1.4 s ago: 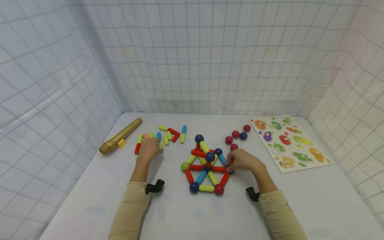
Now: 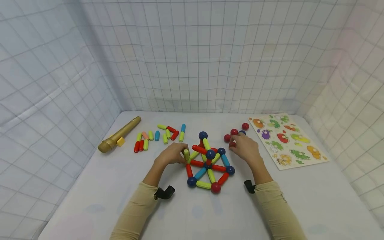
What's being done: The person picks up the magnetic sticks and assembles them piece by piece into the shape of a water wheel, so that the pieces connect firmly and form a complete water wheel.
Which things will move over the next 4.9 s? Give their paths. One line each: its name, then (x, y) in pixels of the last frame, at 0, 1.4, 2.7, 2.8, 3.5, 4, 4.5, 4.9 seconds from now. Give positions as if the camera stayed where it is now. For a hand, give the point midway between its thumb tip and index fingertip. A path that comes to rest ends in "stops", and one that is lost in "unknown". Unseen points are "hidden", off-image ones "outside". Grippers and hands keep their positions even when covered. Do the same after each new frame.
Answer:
lime green magnetic stick: (187, 155) (186, 154) (186, 154) (187, 150) (191, 143) stops
red magnetic ball: (232, 146) (186, 144) (187, 145) (188, 141) (196, 132) stops
lime green magnetic stick: (165, 139) (165, 139) (165, 139) (165, 139) (166, 143) (167, 146) (189, 149) (193, 150)
left hand: (182, 159) (184, 157) (182, 156) (182, 154) (162, 147) (163, 146) (184, 151) (188, 153)
right hand: (224, 149) (179, 147) (215, 153) (215, 156) (217, 159) stops

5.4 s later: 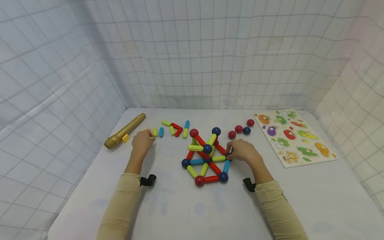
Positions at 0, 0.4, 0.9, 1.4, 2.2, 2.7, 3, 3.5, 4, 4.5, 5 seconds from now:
lime green magnetic stick: (160, 146) (168, 151) (179, 156) (174, 161) (184, 156) (187, 149) stops
red magnetic ball: (232, 135) (232, 135) (232, 135) (232, 135) (232, 135) (232, 135) (232, 134) (226, 112) (184, 139) (183, 142) (188, 136)
right hand: (221, 157) (221, 156) (221, 156) (221, 156) (221, 156) (226, 143) (224, 135) (218, 115) (178, 139) (178, 142) (224, 149)

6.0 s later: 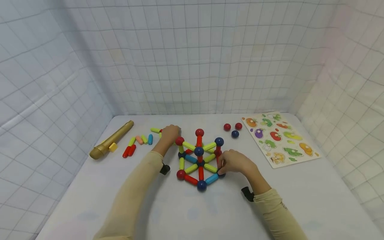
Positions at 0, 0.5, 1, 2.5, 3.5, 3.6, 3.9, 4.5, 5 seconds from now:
light blue magnetic stick: (173, 136) (169, 144) (162, 144) (185, 151) stops
lime green magnetic stick: hidden hidden hidden (158, 156) (177, 167) (178, 167) (178, 168) (177, 154) (178, 156)
left hand: (173, 133) (163, 143) (158, 144) (155, 153) (172, 169) (173, 169) (175, 171) (174, 159) (174, 161)
right hand: (213, 172) (213, 172) (213, 172) (213, 172) (213, 171) (213, 171) (213, 172) (226, 133) (228, 134)

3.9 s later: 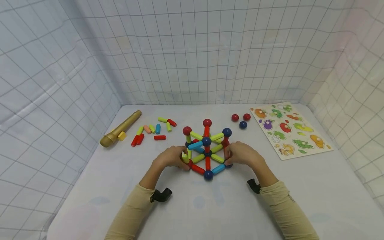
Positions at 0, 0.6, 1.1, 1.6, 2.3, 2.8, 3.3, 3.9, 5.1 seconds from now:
lime green magnetic stick: (185, 158) (184, 145) (185, 146) (185, 145) (186, 146) (185, 148) (217, 166) stops
red magnetic stick: (160, 137) (160, 137) (160, 137) (160, 137) (160, 137) (160, 137) (160, 137) (172, 142) (191, 145)
dark blue magnetic ball: (243, 125) (242, 123) (243, 124) (203, 116) (182, 140) (217, 159) stops
left hand: (182, 162) (181, 150) (181, 151) (181, 150) (182, 149) (180, 153) (170, 150) (167, 138) (180, 140)
right hand: (219, 163) (234, 124) (236, 125) (197, 117) (180, 137) (226, 158) (223, 160) (227, 152) (225, 154)

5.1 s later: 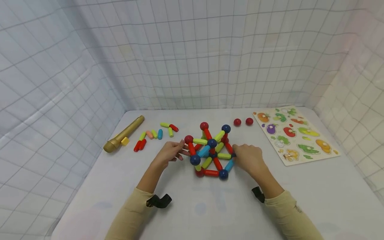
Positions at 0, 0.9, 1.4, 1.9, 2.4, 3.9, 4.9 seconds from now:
lime green magnetic stick: hidden (191, 144) (191, 144) (191, 144) hidden (193, 162) (193, 162)
lime green magnetic stick: (197, 167) (197, 167) (197, 167) (197, 167) (197, 167) (232, 153) (233, 154)
red magnetic stick: (192, 149) (206, 160) stops
lime green magnetic stick: (170, 132) (170, 132) (175, 138) (180, 144) (190, 146) (205, 158) (205, 158)
light blue magnetic stick: (160, 134) (160, 134) (160, 134) (160, 134) (160, 134) (160, 134) (179, 142)

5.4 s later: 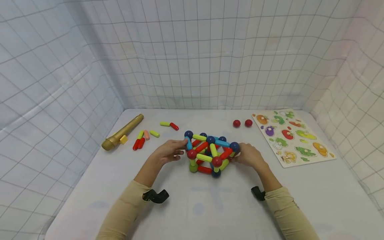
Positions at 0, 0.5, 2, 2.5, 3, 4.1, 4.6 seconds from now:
magnetic stick-and-ball wheel structure: (211, 153) (211, 152) (209, 144) (208, 147) stops
red magnetic ball: (191, 154) (191, 154) (194, 167) (194, 169) stops
lime green magnetic stick: (214, 150) (214, 150) (206, 160) hidden hidden hidden hidden
red magnetic ball: (217, 161) (217, 161) (218, 169) stops
light blue magnetic stick: (222, 143) (222, 143) (220, 153) (219, 160) stops
lime green magnetic stick: (232, 154) (232, 154) (233, 145) (232, 150) stops
red magnetic stick: (226, 154) (226, 154) (226, 163) (224, 167) stops
dark blue magnetic ball: (235, 147) (235, 147) (236, 155) (233, 161) stops
lime green magnetic stick: (204, 158) (204, 158) (206, 168) stops
light blue magnetic stick: (189, 144) (190, 143) (190, 158) (189, 163) (191, 166) (191, 166) hidden
red magnetic stick: (141, 143) (141, 143) (141, 143) (141, 143) (141, 143) (212, 149) (216, 152)
left hand: (182, 143) (181, 141) (183, 129) (184, 130) (173, 131) (209, 150) (213, 153)
right hand: (226, 157) (227, 156) (223, 134) stops

